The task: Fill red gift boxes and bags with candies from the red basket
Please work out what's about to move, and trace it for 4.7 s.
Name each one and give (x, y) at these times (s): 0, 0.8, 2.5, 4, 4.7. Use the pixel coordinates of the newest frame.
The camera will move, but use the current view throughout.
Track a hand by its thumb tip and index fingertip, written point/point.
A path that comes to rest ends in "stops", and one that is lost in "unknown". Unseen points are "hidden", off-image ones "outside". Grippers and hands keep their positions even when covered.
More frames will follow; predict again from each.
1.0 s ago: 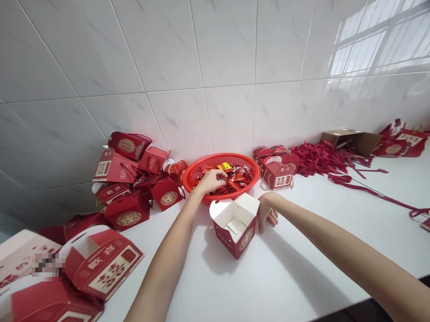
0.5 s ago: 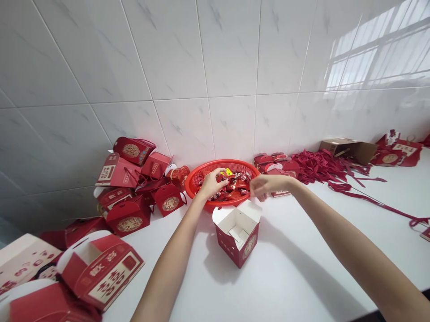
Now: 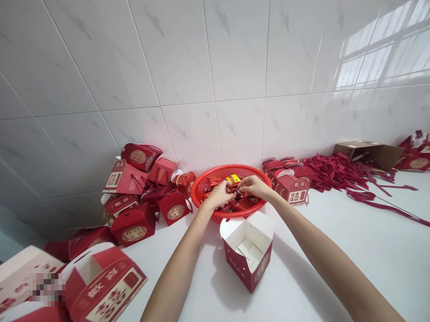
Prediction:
small dark-wrapped candy: (234, 188) (238, 184) (240, 178) (247, 179) (250, 179)
left hand: (234, 197)/(233, 188) (239, 204)/(242, 205) unknown
right hand: (237, 192)/(238, 189) (242, 182)/(243, 180) (245, 178)/(246, 177) (253, 174)/(251, 172) (250, 171)/(250, 170)

